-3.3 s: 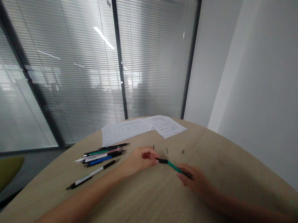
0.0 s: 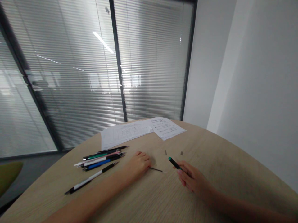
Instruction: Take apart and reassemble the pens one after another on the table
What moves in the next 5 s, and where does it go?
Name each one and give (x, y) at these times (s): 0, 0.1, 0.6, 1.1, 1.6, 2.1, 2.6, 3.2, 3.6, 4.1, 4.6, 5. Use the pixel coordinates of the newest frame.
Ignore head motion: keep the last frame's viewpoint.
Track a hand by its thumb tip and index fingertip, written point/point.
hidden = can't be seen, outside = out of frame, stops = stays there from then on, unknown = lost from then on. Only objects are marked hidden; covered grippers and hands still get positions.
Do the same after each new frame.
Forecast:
green pen barrel with black grip: (180, 167) (180, 167) (179, 168) (179, 169) (178, 174) (185, 171) (182, 180) (155, 149) (155, 151) (155, 151) (160, 161) (160, 160)
thin ink refill: (156, 170) (156, 170) (154, 154) (153, 157) (160, 168) hidden hidden hidden hidden hidden hidden hidden
small pen spring: (166, 152) (166, 152) (166, 152) (166, 152) (166, 152) (166, 152) (166, 152) (166, 154) (165, 155) (178, 163) (179, 155) (179, 156)
left hand: (150, 166)/(149, 169) (149, 166)/(148, 169) (145, 154)/(146, 156) (146, 155)/(147, 158) (157, 165)/(159, 158) (169, 189)/(170, 177) (175, 200)/(178, 201) (154, 164)/(156, 165) (152, 165)/(154, 164) stops
right hand: (177, 171)/(174, 174) (177, 171)/(173, 173) (177, 172)/(174, 171) (177, 172)/(173, 171) (177, 179)/(172, 178) (183, 171)/(177, 171) (180, 183)/(171, 175) (170, 155)/(164, 155) (168, 154)/(168, 156) (178, 166)/(177, 167) (184, 156)/(180, 154) (185, 157)/(183, 158)

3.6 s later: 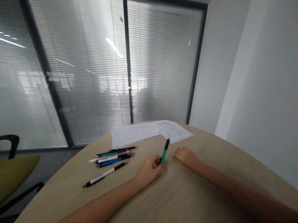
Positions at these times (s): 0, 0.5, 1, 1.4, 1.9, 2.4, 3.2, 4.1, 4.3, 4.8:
green pen barrel with black grip: (164, 152) (164, 152) (169, 163) (169, 162) (170, 163) (169, 162) (172, 164) (158, 144) (160, 146) (170, 161)
small pen spring: (174, 157) (187, 166) (188, 159) (189, 159) (189, 159) (189, 159) (188, 163) hidden hidden hidden
left hand: (161, 166)/(163, 166) (160, 165)/(161, 164) (159, 167)/(162, 165) (159, 167)/(162, 165) (159, 168)/(162, 166) (159, 168)/(162, 166) (159, 168)/(164, 165) (155, 155)/(155, 154) (155, 156)/(157, 155) (159, 165)/(161, 163)
right hand: (176, 156)/(176, 159) (187, 170)/(186, 170) (193, 160)/(189, 158) (194, 161)/(193, 162) (194, 161)/(192, 162) (194, 161)/(193, 161) (192, 165)/(188, 162) (195, 162)/(187, 152) (193, 161)/(186, 160) (191, 160)/(190, 159)

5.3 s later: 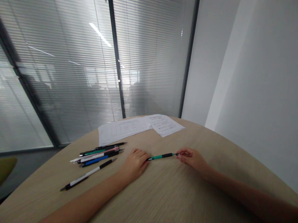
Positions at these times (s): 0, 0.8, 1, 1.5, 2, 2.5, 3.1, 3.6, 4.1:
right hand: (177, 157)/(177, 155) (177, 158)/(176, 157) (177, 158)/(177, 159) (177, 156)/(181, 164) (179, 156)/(181, 164) (180, 153)/(180, 165) (177, 156)/(178, 159) (180, 154)/(184, 167) (177, 158)/(178, 156)

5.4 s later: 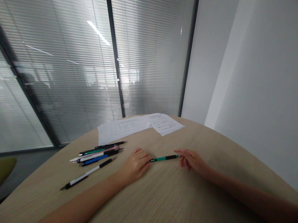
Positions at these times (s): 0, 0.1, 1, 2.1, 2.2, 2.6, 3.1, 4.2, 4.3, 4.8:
right hand: (181, 150)/(174, 154) (180, 150)/(174, 149) (177, 154)/(183, 163) (177, 157)/(179, 161) (178, 157)/(181, 163) (179, 154)/(181, 164) (178, 153)/(182, 167) (178, 152)/(180, 164) (179, 151)/(176, 157) (178, 154)/(182, 163)

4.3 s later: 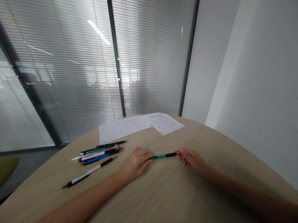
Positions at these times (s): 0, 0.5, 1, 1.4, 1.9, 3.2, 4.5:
green pen barrel with black grip: (163, 156) (164, 158) (163, 156) (163, 156) (164, 157) (163, 155) (187, 147)
silver cone pen tip: (178, 154) (179, 156) (178, 155) (178, 154) (178, 155) (177, 150) (190, 166)
left hand: (151, 160)/(155, 158) (151, 163)/(156, 160) (151, 161)/(155, 158) (151, 159)/(155, 157) (151, 161)/(155, 158) (150, 159)/(153, 157) (157, 179)/(156, 157)
right hand: (179, 150)/(176, 157) (179, 153)/(182, 162) (177, 155)/(178, 159) (177, 155)/(175, 151) (178, 154)/(179, 160) (180, 153)/(176, 153) (183, 124)/(183, 136)

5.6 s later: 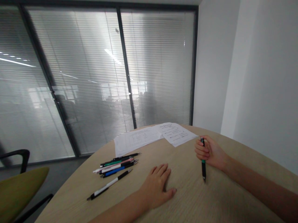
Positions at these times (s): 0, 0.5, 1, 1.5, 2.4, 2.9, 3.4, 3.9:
green pen barrel with black grip: (203, 160) (204, 157) (204, 156) (204, 157) (213, 151) (222, 143) (230, 149) (227, 146)
silver cone pen tip: (204, 180) (202, 176) (202, 175) (203, 176) (225, 166) (236, 163) (245, 160) hidden
right hand: (199, 137)/(204, 146) (202, 135)/(208, 143) (204, 134)/(208, 142) (202, 134)/(206, 143) (210, 149)/(203, 142) (224, 143)/(221, 140) (225, 145)/(225, 146) (231, 150)/(233, 152)

